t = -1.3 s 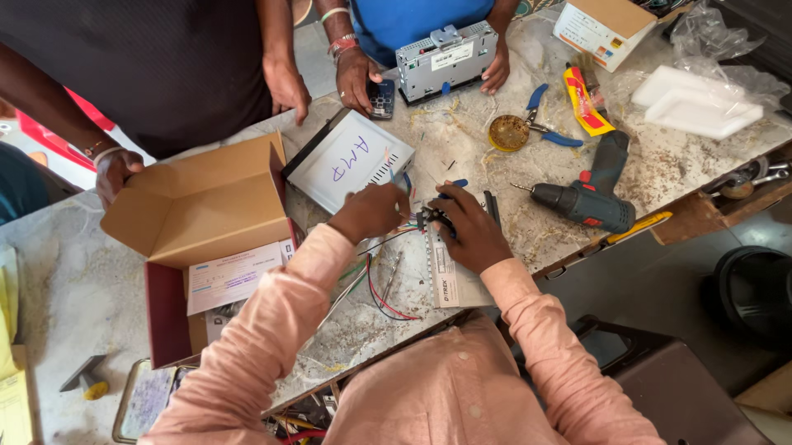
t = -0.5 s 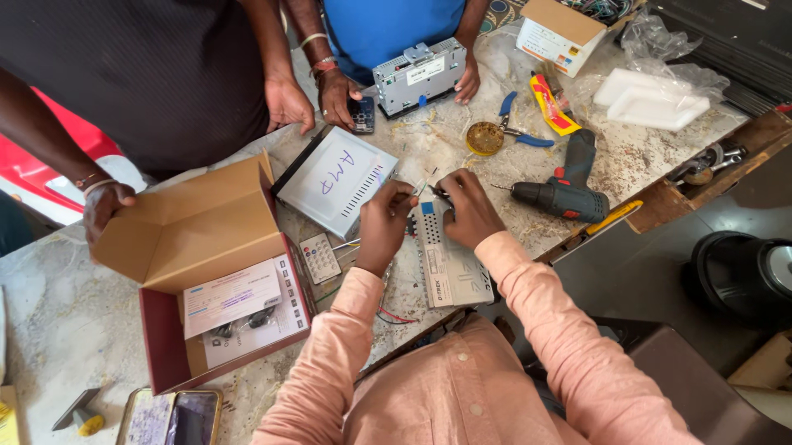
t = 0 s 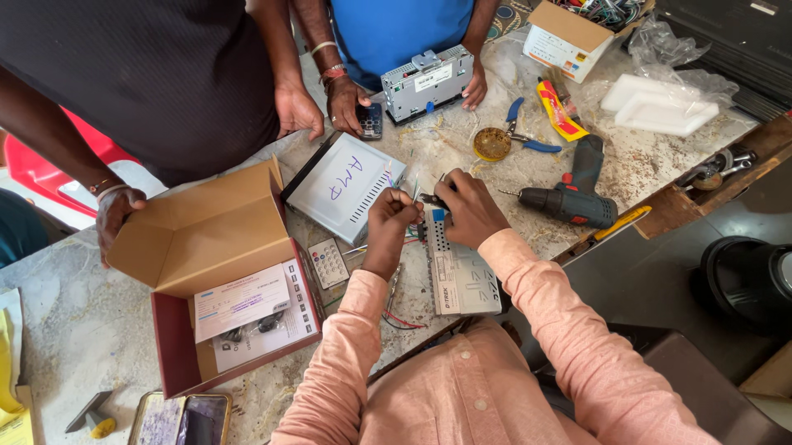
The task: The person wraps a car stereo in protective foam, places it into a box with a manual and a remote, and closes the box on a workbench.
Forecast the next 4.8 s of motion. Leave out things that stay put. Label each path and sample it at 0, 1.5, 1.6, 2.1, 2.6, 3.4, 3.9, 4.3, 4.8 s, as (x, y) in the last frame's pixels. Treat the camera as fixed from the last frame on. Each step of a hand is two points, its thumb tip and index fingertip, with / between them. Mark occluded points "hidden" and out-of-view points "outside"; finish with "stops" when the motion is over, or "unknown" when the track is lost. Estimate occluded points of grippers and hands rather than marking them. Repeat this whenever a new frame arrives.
blue-handled wire stripper: (436, 201) (447, 210) (444, 207) (438, 197) (440, 197) (446, 204) (439, 200) (467, 204) (473, 197)
left hand: (418, 204)/(411, 203) (434, 206)/(413, 212) (437, 203)/(411, 216) (405, 186)/(409, 188) (424, 197)/(426, 182) (438, 200)/(419, 208) (432, 187)/(413, 208) (411, 206)/(387, 189) (409, 250)/(407, 248)
right hand: (453, 221)/(440, 193) (449, 214)/(437, 205) (450, 213)/(437, 202) (446, 212)/(439, 192) (452, 212)/(435, 188) (449, 213)/(447, 205) (439, 205)/(439, 196) (460, 230)/(455, 214) (468, 215)/(461, 171)

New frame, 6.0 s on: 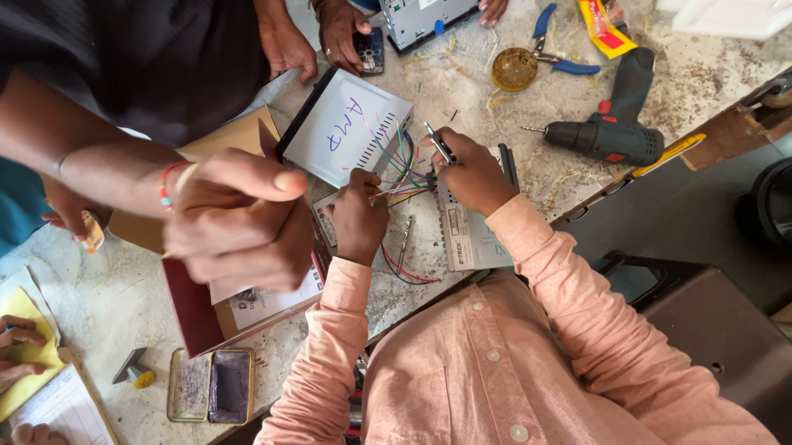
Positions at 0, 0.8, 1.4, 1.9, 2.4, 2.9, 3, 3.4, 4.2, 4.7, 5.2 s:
blue-handled wire stripper: (444, 151) (457, 174) (452, 160) (453, 161) (452, 161) (452, 162) (452, 168) (454, 149) (442, 168) (438, 175) (432, 186)
left hand: (385, 197)/(376, 183) (428, 179)/(420, 165) (436, 165)/(436, 156) (437, 162)/(437, 157) (436, 159)/(435, 155) (443, 168)/(430, 166) (447, 176)/(425, 175) (433, 164)/(417, 179) (423, 170)/(418, 162) (420, 170)/(420, 166) (434, 186)/(411, 190)
right hand: (446, 170)/(428, 146) (449, 185)/(439, 163) (473, 185)/(460, 153) (471, 188)/(462, 153) (469, 184)/(464, 164) (464, 184)/(458, 170) (460, 182)/(455, 173) (458, 161)/(458, 158) (457, 185)/(450, 172) (456, 193)/(451, 180) (450, 188)/(452, 184)

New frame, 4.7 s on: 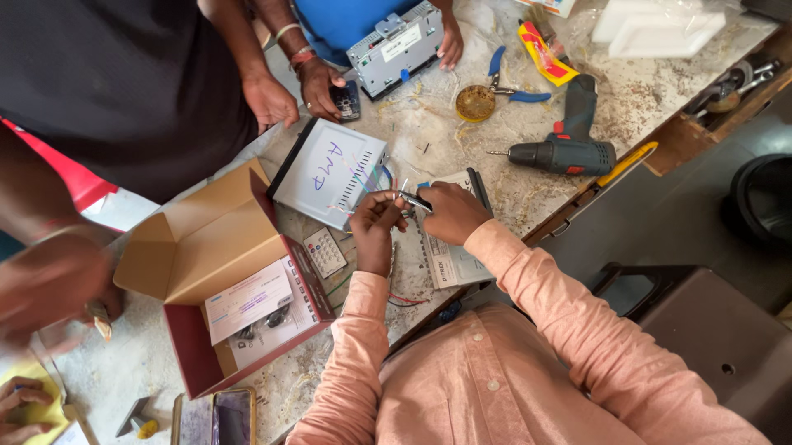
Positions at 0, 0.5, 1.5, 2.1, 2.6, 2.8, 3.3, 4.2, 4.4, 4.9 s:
silver car stereo with colored wires and blue sticker: (454, 237) (454, 237) (464, 250) (479, 215) (475, 149) (461, 131) (383, 139) (388, 134) (371, 145) (339, 178)
blue-handled wire stripper: (420, 203) (418, 209) (438, 145) stops
left hand: (398, 200)/(398, 196) (413, 213)/(392, 219) (409, 216)/(402, 229) (416, 174)/(419, 181) (410, 83)/(405, 79) (391, 82)/(381, 77) (334, 112)/(337, 113) (332, 177)/(347, 175) (394, 252)/(408, 239) (331, 193)/(330, 195)
right hand: (433, 219)/(428, 207) (428, 215)/(430, 210) (456, 198)/(472, 167) (492, 203)/(489, 183) (492, 107)/(469, 126) (463, 99)/(441, 123) (412, 110)/(391, 127) (408, 111)/(402, 128) (395, 131)/(390, 145) (386, 145)/(396, 162)

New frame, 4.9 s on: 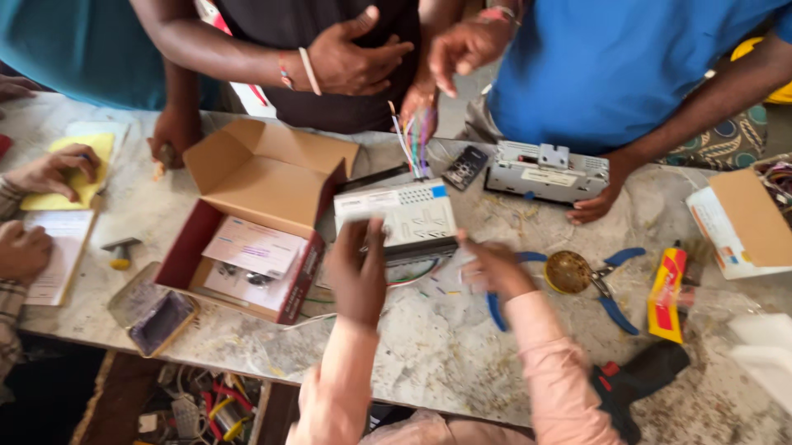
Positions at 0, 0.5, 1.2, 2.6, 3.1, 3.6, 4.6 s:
silver car stereo with colored wires and blue sticker: (396, 222) (377, 219) stops
left hand: (378, 229)/(378, 227) (417, 163)/(400, 166) (408, 156)/(403, 152) (404, 156)/(409, 140) (391, 138)/(393, 123) (407, 146)/(405, 139) (418, 151)/(415, 146)
right hand: (463, 226)/(462, 242) (425, 166)/(421, 165) (426, 156)/(432, 147) (435, 152)/(438, 146) (444, 146)/(456, 134) (432, 140)/(438, 135) (428, 143)/(438, 142)

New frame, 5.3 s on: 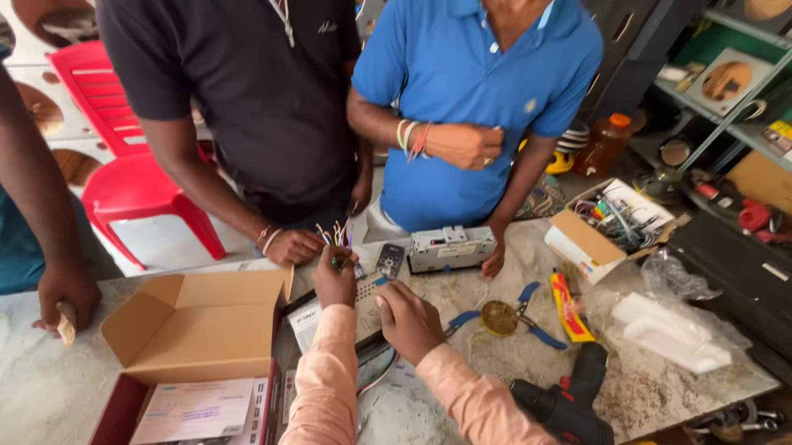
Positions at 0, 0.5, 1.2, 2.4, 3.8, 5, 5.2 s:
left hand: (356, 251)/(346, 244) (339, 284)/(356, 271) (329, 252)/(325, 250) (325, 264)/(320, 266) outside outside outside
right hand: (383, 305)/(378, 295) (406, 260)/(404, 256) (349, 259)/(344, 244) (351, 286)/(346, 276) (481, 406)/(493, 387) outside outside

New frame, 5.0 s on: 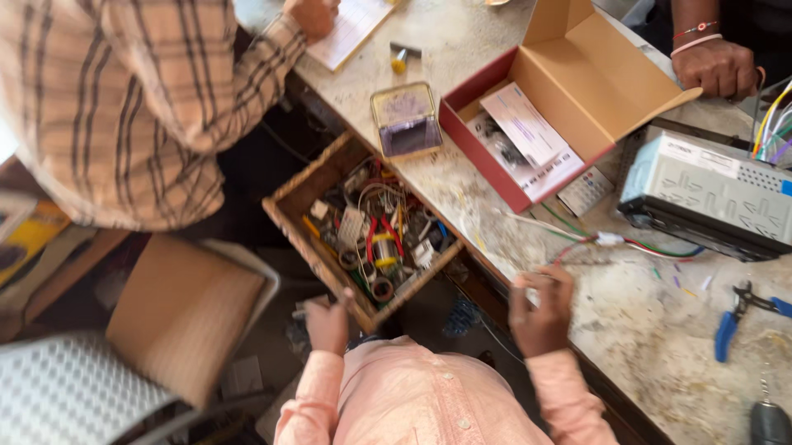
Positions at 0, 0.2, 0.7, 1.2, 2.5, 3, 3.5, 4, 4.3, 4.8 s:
wooden drawer of wires, tape and solder: (365, 232) (366, 223) (384, 190) (412, 181) (380, 163) stops
left hand: (353, 297)/(334, 307) (371, 307)/(361, 313) (401, 278)/(400, 271) (431, 253)/(428, 246) (783, 88)/(756, 49) outside outside outside (620, 39)/outside (593, 218)/(606, 193)
right hand: (515, 281)/(523, 280) (434, 262)/(438, 257) (545, 277)/(552, 275) (560, 332)/(563, 333) outside outside outside outside outside (677, 354)/(698, 369)

